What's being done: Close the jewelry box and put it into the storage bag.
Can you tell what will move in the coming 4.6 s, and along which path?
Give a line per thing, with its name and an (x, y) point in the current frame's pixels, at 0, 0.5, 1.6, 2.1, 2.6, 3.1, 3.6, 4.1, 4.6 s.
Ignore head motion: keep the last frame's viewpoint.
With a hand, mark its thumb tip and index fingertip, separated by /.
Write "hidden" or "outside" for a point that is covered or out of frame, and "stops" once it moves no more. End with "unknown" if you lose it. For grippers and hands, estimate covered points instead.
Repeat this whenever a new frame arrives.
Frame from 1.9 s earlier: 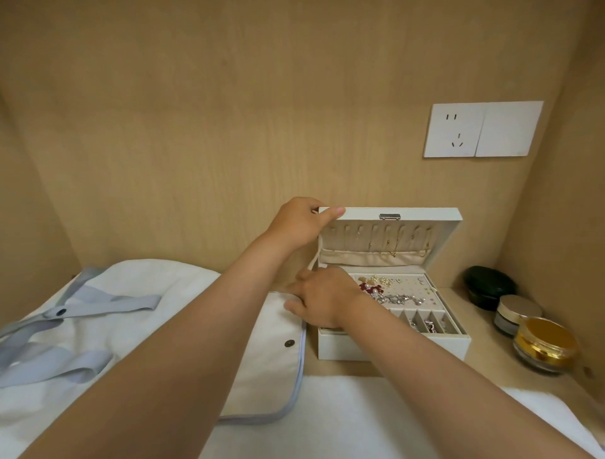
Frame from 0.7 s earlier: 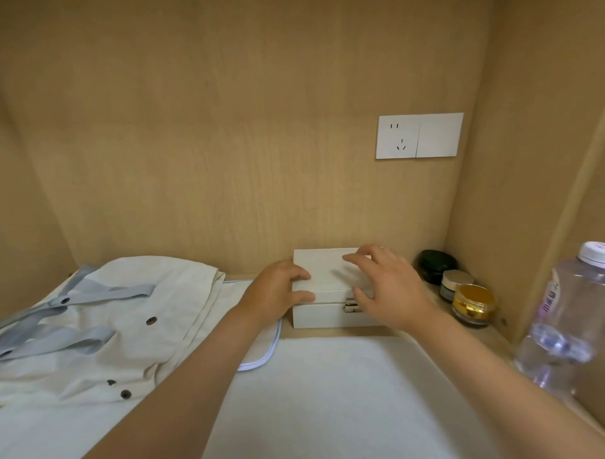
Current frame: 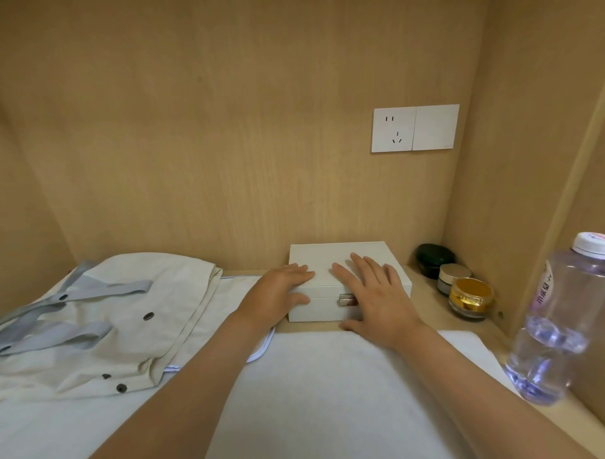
white jewelry box: (345, 280) (346, 271) (247, 283) (250, 287) (238, 297) (236, 300) (231, 304) (231, 304) (237, 302)
left hand: (307, 298)/(312, 269) (310, 288)/(310, 260) (239, 326)/(234, 291) (217, 263)/(209, 253) (211, 279)/(210, 269) (177, 280)/(190, 270) (171, 352)/(171, 321) (111, 290)/(126, 278) (141, 310)/(161, 274)
right hand: (339, 323)/(337, 263) (344, 309)/(332, 260) (272, 326)/(252, 285) (254, 292)/(292, 257) (260, 274)/(264, 253) (240, 272)/(241, 257) (185, 293)/(197, 302) (153, 267)/(152, 271) (202, 342)/(200, 298)

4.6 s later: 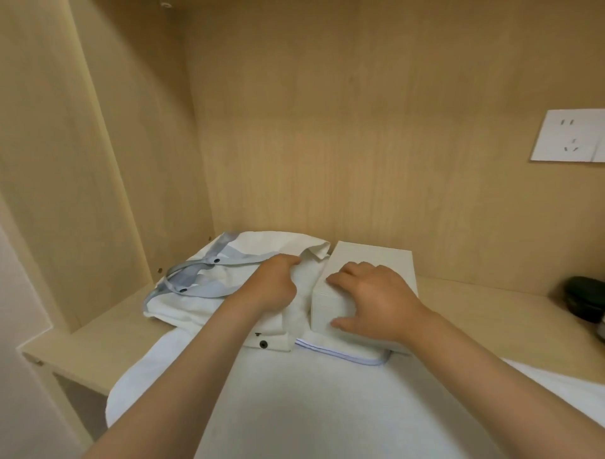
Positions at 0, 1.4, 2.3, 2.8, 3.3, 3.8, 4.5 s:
white jewelry box: (364, 293) (337, 299) (338, 296) (330, 291) (303, 298) (308, 304) (308, 304)
white storage bag with blue straps: (238, 284) (239, 282) (246, 281) (236, 279) (223, 279) (219, 279) (242, 268)
left hand: (283, 281)/(297, 253) (274, 276)/(299, 257) (291, 268)/(309, 262) (288, 250)/(303, 249) (277, 257)/(289, 238) (288, 246)/(294, 241) (319, 234)/(328, 241)
right hand: (333, 322)/(330, 282) (317, 298)/(310, 278) (361, 340)/(339, 284) (339, 330)/(322, 281) (330, 283)/(321, 267) (328, 253)/(322, 254) (338, 234)/(343, 239)

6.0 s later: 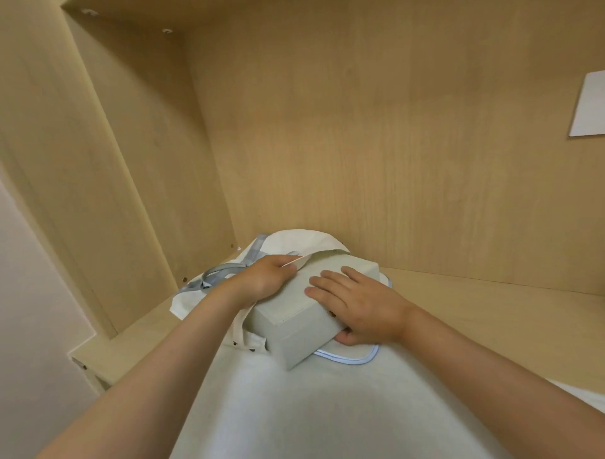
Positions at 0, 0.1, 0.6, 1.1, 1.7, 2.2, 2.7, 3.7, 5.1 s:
white jewelry box: (309, 308) (306, 304) (271, 295) (263, 301) (285, 290) (285, 287) (279, 280) (246, 270) (270, 270)
white storage bag with blue straps: (253, 282) (252, 279) (228, 271) (225, 278) (237, 277) (237, 277) (245, 276) (250, 281) (274, 296)
left hand: (296, 263)/(308, 259) (294, 256)/(307, 254) (274, 249)/(285, 241) (271, 295)/(263, 262) (301, 278)/(292, 242) (293, 269)/(316, 244) (302, 277)/(289, 230) (286, 272)/(276, 220) (292, 273)/(293, 229)
right hand: (335, 334)/(311, 286) (332, 327)/(308, 288) (290, 310)/(265, 271) (281, 316)/(270, 265) (314, 260)/(305, 253) (311, 258)/(313, 262) (325, 257)/(338, 266) (311, 269)/(324, 235) (325, 272)/(323, 245)

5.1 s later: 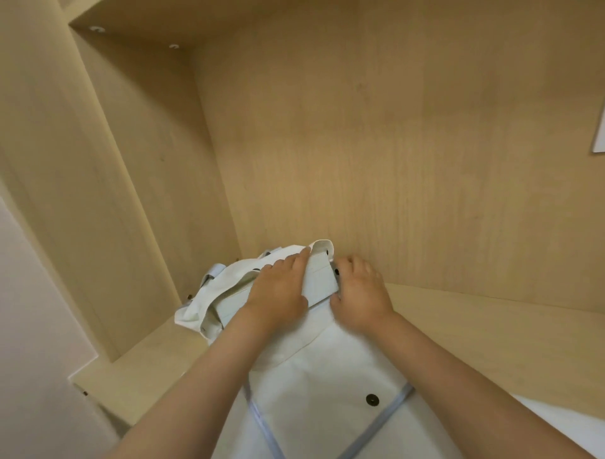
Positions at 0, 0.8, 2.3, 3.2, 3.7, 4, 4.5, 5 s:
white jewelry box: (279, 290) (268, 299) hidden hidden hidden hidden hidden hidden
white storage bag with blue straps: (284, 317) (262, 327) (263, 294) (269, 302) (275, 306) (271, 308) (270, 314) (270, 315)
left hand: (303, 293)/(303, 247) (232, 257)/(238, 270) (279, 291)/(285, 268) (275, 301)/(276, 268) (299, 283)/(289, 276) (295, 277)/(297, 277) (288, 283)/(293, 279) (291, 286)/(296, 285)
right hand: (336, 292)/(334, 263) (283, 317)/(263, 279) (362, 295)/(342, 295) (308, 274)/(304, 254) (331, 278)/(327, 274) (314, 284)/(311, 283) (302, 280)/(299, 281) (300, 285)/(303, 288)

